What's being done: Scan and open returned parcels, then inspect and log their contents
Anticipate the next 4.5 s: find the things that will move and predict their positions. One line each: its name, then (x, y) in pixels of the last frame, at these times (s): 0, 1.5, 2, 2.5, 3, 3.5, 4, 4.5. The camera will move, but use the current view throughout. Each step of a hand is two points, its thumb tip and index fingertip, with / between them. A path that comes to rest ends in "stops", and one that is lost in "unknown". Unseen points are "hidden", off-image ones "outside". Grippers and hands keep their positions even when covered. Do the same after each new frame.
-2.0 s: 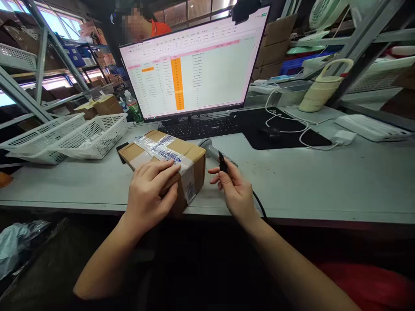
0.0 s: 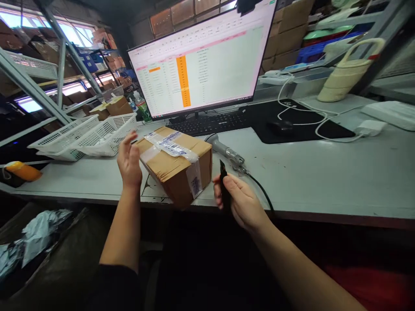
taped cardboard box: (175, 164) (169, 167) (167, 168) (168, 166) (170, 166) (165, 171) (163, 171) (163, 178)
black utility knife: (224, 186) (229, 173) (207, 178) (184, 183) (199, 178) (208, 182) (196, 125) (207, 137)
left hand: (141, 147)/(144, 140) (162, 180)/(165, 170) (162, 183)/(166, 170) (167, 181)/(170, 172) (162, 178)/(166, 173) (143, 184)/(148, 178) (139, 190)/(138, 177) (128, 187)/(137, 178)
right hand: (220, 176)/(210, 181) (215, 162)/(207, 150) (209, 185)/(196, 173) (197, 190)/(183, 181) (212, 182)/(201, 173) (220, 185)/(211, 173) (198, 130)/(193, 130) (207, 139)/(203, 140)

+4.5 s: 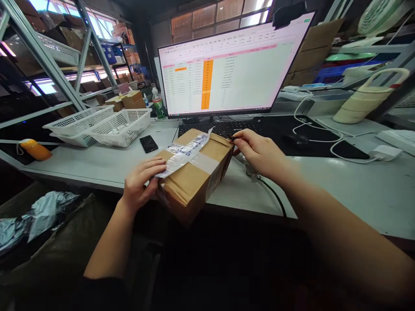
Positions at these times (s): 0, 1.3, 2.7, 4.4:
taped cardboard box: (191, 171) (190, 174) (181, 167) (191, 178)
black utility knife: (231, 139) hidden (287, 169) (287, 169)
left hand: (156, 175)/(166, 167) (152, 171)/(156, 178) (140, 143)/(145, 143) (163, 219)/(186, 204)
right hand: (234, 141)/(229, 141) (247, 122)/(246, 129) (192, 195)/(206, 176) (206, 171)/(183, 146)

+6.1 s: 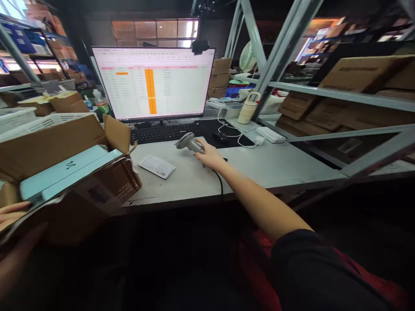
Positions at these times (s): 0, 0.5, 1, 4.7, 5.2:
taped cardboard box: hidden hidden (152, 137) (13, 32) (19, 167)
gray barcode scanner: (191, 144) (251, 151) (257, 155) stops
right hand: (198, 154)/(195, 139) (239, 150)/(247, 136) (190, 126)/(172, 129) outside/(41, 20) outside

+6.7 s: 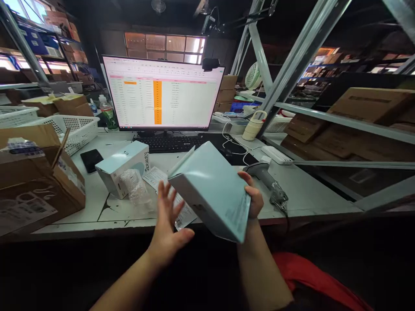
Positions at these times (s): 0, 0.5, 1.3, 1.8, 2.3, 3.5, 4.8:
gray barcode scanner: (267, 180) (267, 180) (230, 185) (245, 184) (246, 188) (232, 198) (283, 174)
light blue product box: (211, 190) (189, 149) (179, 156) (179, 156) (202, 160) (201, 171) (201, 171)
light blue product box: (123, 168) (123, 168) (123, 168) (123, 168) (123, 168) (132, 139) (151, 196)
left hand: (186, 223)/(159, 181) (190, 168)/(163, 144) (175, 162)/(155, 150) (172, 162)/(154, 150) (199, 183)/(182, 155) (120, 168)/(124, 169) (125, 212)/(135, 223)
right hand: (242, 186)/(233, 174) (262, 173)/(272, 162) (229, 189)/(222, 174) (244, 189)/(239, 170) (247, 196)/(241, 173) (240, 213)/(219, 179) (259, 168)/(260, 158)

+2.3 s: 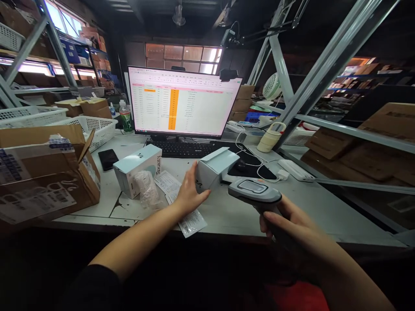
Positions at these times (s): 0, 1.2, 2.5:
gray barcode scanner: (261, 200) (246, 209) (304, 191)
light blue product box: (216, 168) (216, 178) (216, 178)
light blue product box: (138, 169) (148, 141) (162, 198)
left hand: (210, 190)/(195, 161) (136, 168)/(140, 169) (138, 210)/(147, 222)
right hand: (263, 209)/(256, 185) (255, 224)/(234, 188) (277, 181)/(277, 171)

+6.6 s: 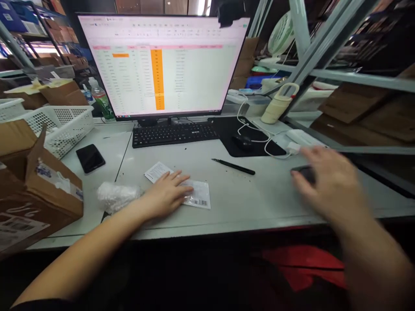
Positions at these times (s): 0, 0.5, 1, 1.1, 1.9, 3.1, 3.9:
gray barcode scanner: (306, 176) (315, 173) (240, 197) (236, 200) (218, 183) (214, 174) (214, 174)
flat white sachet: (196, 194) (195, 197) (195, 194) (195, 194) (204, 209) (200, 209) (178, 186)
bubble-wrapped item: (118, 196) (118, 196) (118, 196) (118, 196) (118, 196) (118, 196) (126, 200)
left hand: (183, 201)/(192, 193) (191, 209)/(194, 193) (189, 203)/(192, 188) (190, 203)/(193, 188) (199, 225)/(200, 200) (194, 211)/(203, 195) (109, 204)/(121, 182)
right hand: (291, 175)/(296, 151) (311, 170)/(310, 165) (246, 209)/(235, 179) (244, 213)/(231, 181) (221, 194)/(216, 167) (234, 138)/(236, 134) unknown

